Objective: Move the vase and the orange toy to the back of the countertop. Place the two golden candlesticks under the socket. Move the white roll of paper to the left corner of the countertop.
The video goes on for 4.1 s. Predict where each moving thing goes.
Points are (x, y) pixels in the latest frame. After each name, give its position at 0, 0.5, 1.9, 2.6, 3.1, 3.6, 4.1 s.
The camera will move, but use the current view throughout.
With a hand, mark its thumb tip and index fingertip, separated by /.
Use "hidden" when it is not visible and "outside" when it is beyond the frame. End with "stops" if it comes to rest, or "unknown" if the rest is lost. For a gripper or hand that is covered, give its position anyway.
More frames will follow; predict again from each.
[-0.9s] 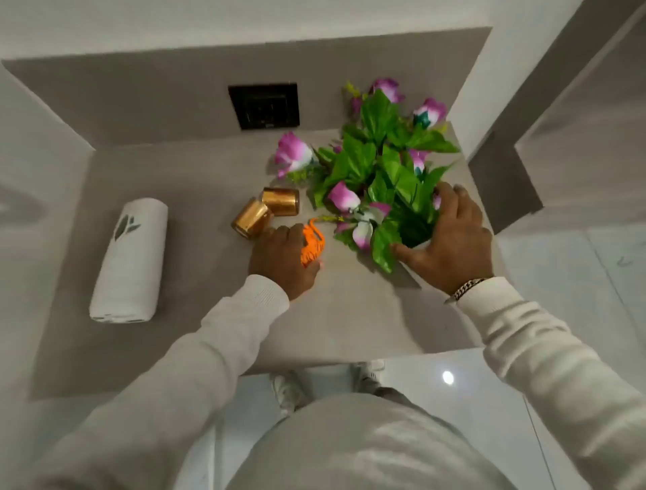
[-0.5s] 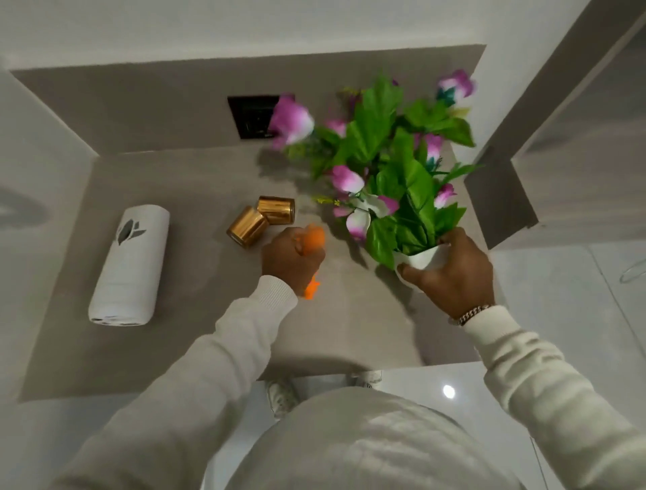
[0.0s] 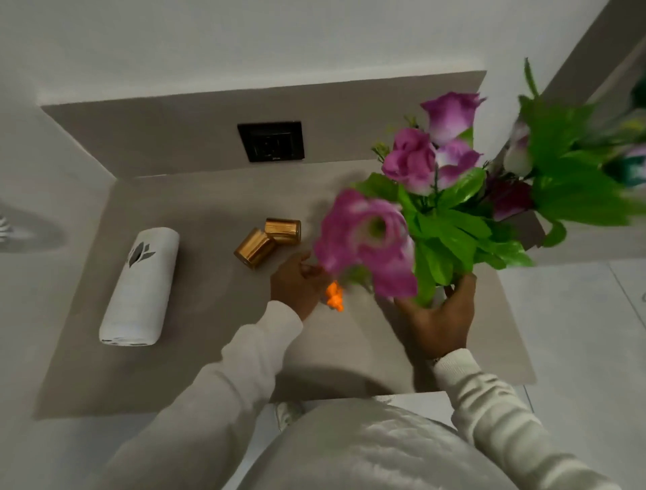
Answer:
white vase with purple flowers: (439, 217) (460, 144) (435, 115) stops
orange toy tiger: (332, 291) (353, 224) (359, 186) stops
golden candle holder: (254, 248) (254, 248) (248, 232) (254, 192) (254, 175) stops
golden candle holder: (283, 231) (283, 231) (291, 225) (297, 184) (296, 172) stops
white cylindrical dispenser with leaf logo: (140, 287) (140, 287) (140, 287) (140, 287) (140, 287) (144, 262) (109, 232)
left hand: (324, 275)/(313, 261) (353, 225)/(358, 222) (264, 241)/(241, 203) (267, 203)/(248, 184) (230, 197)/(215, 180) (165, 246)/(118, 235) (157, 234)/(83, 225)
right hand: (398, 288)/(437, 270) (416, 215)/(462, 193) (281, 246)/(296, 222) (286, 200)/(305, 182) (276, 238)/(300, 209) (202, 283)/(204, 247) (188, 280)/(190, 239)

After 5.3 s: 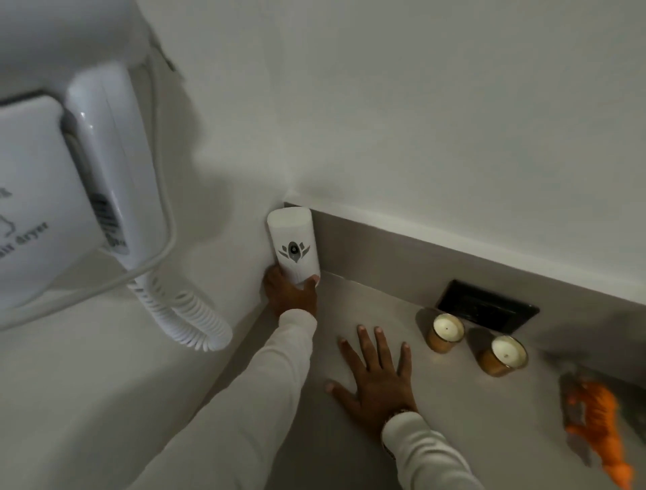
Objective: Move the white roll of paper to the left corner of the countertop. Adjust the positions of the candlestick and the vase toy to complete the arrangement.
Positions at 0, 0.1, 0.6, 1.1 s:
golden candle holder: (444, 332) (444, 332) (448, 329) (440, 316)
golden candle holder: (503, 356) (503, 356) (504, 354) (518, 345)
left hand: (317, 277)/(280, 270) (315, 288)/(279, 277) (461, 356)/(440, 315) (453, 341)/(431, 306)
right hand: (331, 380)/(345, 333) (343, 382)/(354, 340) (485, 365)/(521, 362) (491, 362)/(542, 349)

